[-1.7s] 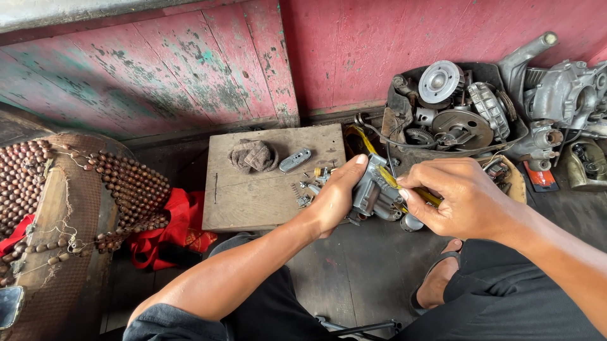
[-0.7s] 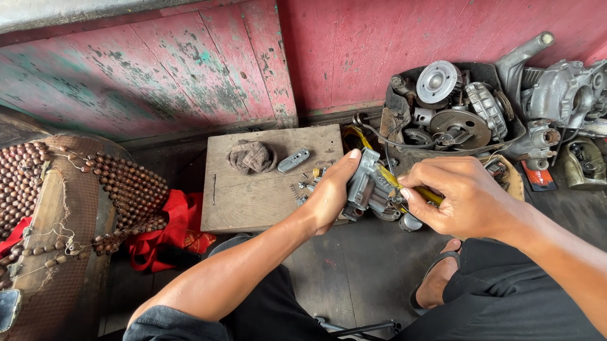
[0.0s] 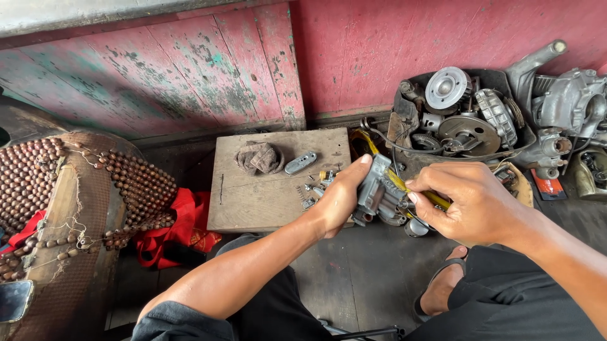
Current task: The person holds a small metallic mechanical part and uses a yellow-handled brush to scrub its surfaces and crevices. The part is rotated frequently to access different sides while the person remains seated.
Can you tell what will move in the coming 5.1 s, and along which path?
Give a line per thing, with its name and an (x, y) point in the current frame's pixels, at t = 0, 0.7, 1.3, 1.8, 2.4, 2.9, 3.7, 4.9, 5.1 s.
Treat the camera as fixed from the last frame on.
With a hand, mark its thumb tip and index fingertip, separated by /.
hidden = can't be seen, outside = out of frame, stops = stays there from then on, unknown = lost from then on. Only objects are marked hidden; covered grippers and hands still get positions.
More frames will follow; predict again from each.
yellow-handled brush: (427, 194) (427, 198) (435, 177) (445, 169) (451, 167) (446, 178) (442, 190) (430, 206) (425, 214)
left hand: (369, 154)/(386, 179) (365, 150)/(379, 175) (365, 155)/(376, 154) (366, 159)/(373, 158) (372, 160)/(389, 190) (372, 158)/(392, 179) (370, 156)/(382, 180) (363, 154)/(370, 176) (359, 151)/(363, 172)
right hand: (415, 192)/(415, 191) (413, 195)/(416, 195) (407, 187)/(404, 183) (413, 184)/(413, 184) (411, 181)/(420, 187) (407, 190)/(417, 196) (405, 197)/(417, 205) (409, 200)/(414, 201) (406, 208)/(411, 211)

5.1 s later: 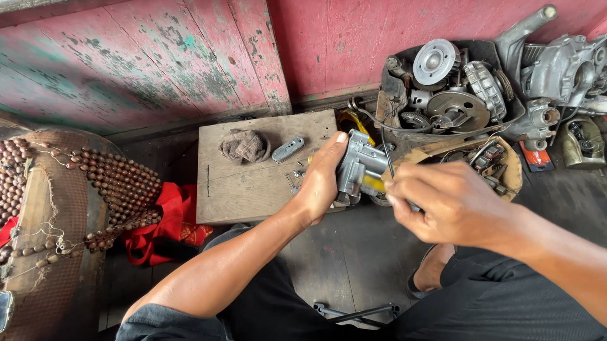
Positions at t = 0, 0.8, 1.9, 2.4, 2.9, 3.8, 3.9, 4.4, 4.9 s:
gray metal carburetor body: (359, 166) (358, 161) (355, 160) (355, 161) (364, 171) (355, 167) (355, 169) (355, 176) (360, 186)
yellow-handled brush: (414, 198) (414, 190) (419, 178) (422, 175) (419, 178) (447, 162) (447, 162) (435, 173) (432, 184)
left hand: (343, 135)/(348, 157) (343, 131)/(361, 145) (333, 127)/(358, 143) (335, 127)/(353, 148) (349, 138)/(366, 158) (335, 133)/(363, 144) (334, 138)/(364, 146) (343, 150)/(362, 148) (358, 159)/(370, 159)
right hand: (394, 193)/(399, 196) (400, 180)/(403, 183) (404, 170)/(412, 182) (408, 165)/(416, 177) (402, 172)/(410, 182) (433, 155)/(441, 159) (431, 156)/(439, 158) (412, 174)/(417, 168) (409, 187)/(405, 178)

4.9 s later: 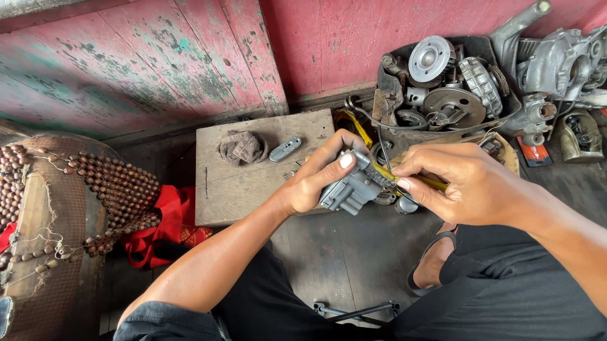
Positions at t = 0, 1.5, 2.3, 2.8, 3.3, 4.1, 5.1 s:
gray metal carburetor body: (353, 185) (361, 171) (364, 181) (365, 182) (364, 182) (363, 185) (365, 175)
yellow-handled brush: (425, 181) (454, 128) (445, 133) (438, 142) (427, 156) (446, 133) (436, 142)
left hand: (350, 157)/(363, 158) (349, 135)/(358, 157) (357, 143)/(381, 152) (359, 146)/(370, 167) (360, 144)/(355, 167) (359, 146)/(379, 161) (360, 144)/(351, 167)
right hand: (402, 184)/(398, 175) (405, 143)/(408, 149) (403, 143)/(408, 147) (395, 154)/(402, 161) (391, 171)/(396, 178) (405, 145)/(411, 150) (396, 157)/(402, 162)

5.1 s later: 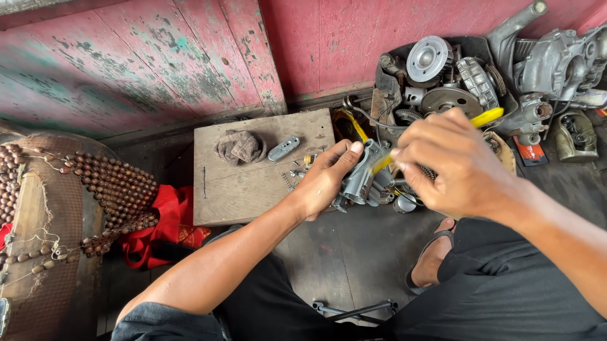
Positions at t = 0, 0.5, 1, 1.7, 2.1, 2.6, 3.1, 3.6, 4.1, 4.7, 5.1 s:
yellow-handled brush: (435, 142) (435, 139) (434, 140) (438, 135) (433, 144) (434, 145) (431, 151) (435, 146) (430, 155) (440, 145) (432, 155)
right hand: (396, 157)/(401, 162) (401, 151)/(406, 161) (401, 153)/(402, 163) (404, 148)/(407, 158) (399, 159)/(401, 166) (398, 162)/(397, 171) (395, 166)/(393, 173) (399, 162)/(398, 170) (396, 170)/(391, 178) (398, 159)/(406, 167) (393, 172)/(396, 179)

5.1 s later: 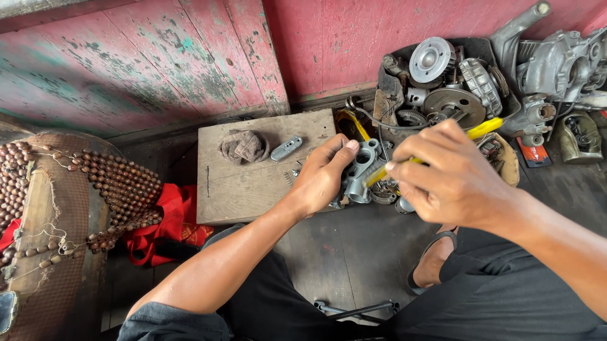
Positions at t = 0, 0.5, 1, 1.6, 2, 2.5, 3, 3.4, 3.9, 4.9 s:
yellow-handled brush: (432, 152) (432, 150) (464, 122) (436, 140) (435, 141) (417, 162) (418, 152) (397, 169) (397, 176) (401, 176)
left hand: (354, 142)/(344, 164) (357, 146)/(347, 167) (350, 138)/(347, 161) (355, 142)/(351, 164) (355, 143)/(350, 165) (356, 143)/(346, 165) (354, 137)/(364, 151) (353, 133)/(356, 154) (351, 133)/(353, 154) (355, 139)/(345, 160)
right hand: (394, 169)/(397, 176) (397, 168)/(399, 175) (423, 130)/(427, 139) (402, 151)/(408, 161) (400, 155)/(407, 164) (388, 178)/(395, 182) (404, 152)/(402, 141) (390, 162)/(388, 163) (384, 174)/(389, 183) (383, 176)/(397, 179)

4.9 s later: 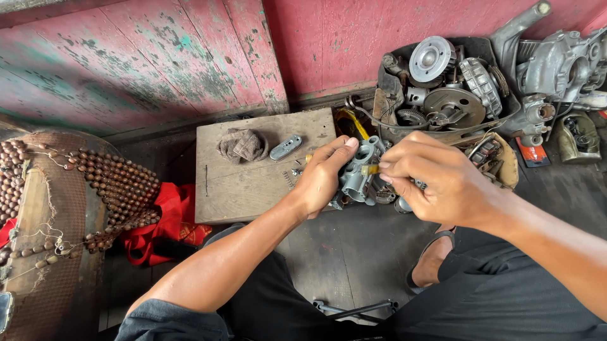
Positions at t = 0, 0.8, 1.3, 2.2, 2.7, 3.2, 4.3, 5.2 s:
yellow-handled brush: (402, 177) (401, 176) (401, 175) (400, 174) (418, 159) (424, 152) (429, 149) (428, 149)
left hand: (355, 140)/(345, 161) (352, 135)/(357, 159) (349, 136)/(353, 157) (346, 135)/(351, 158) (348, 138)/(353, 162) (351, 136)/(359, 154) (363, 146)/(368, 156) (360, 143)/(365, 160)
right hand: (383, 177)/(398, 181) (384, 171)/(390, 181) (384, 173)/(390, 184) (389, 169)/(393, 174) (397, 149)/(406, 160) (403, 147)/(410, 146) (399, 166)/(403, 167) (395, 166)/(400, 168)

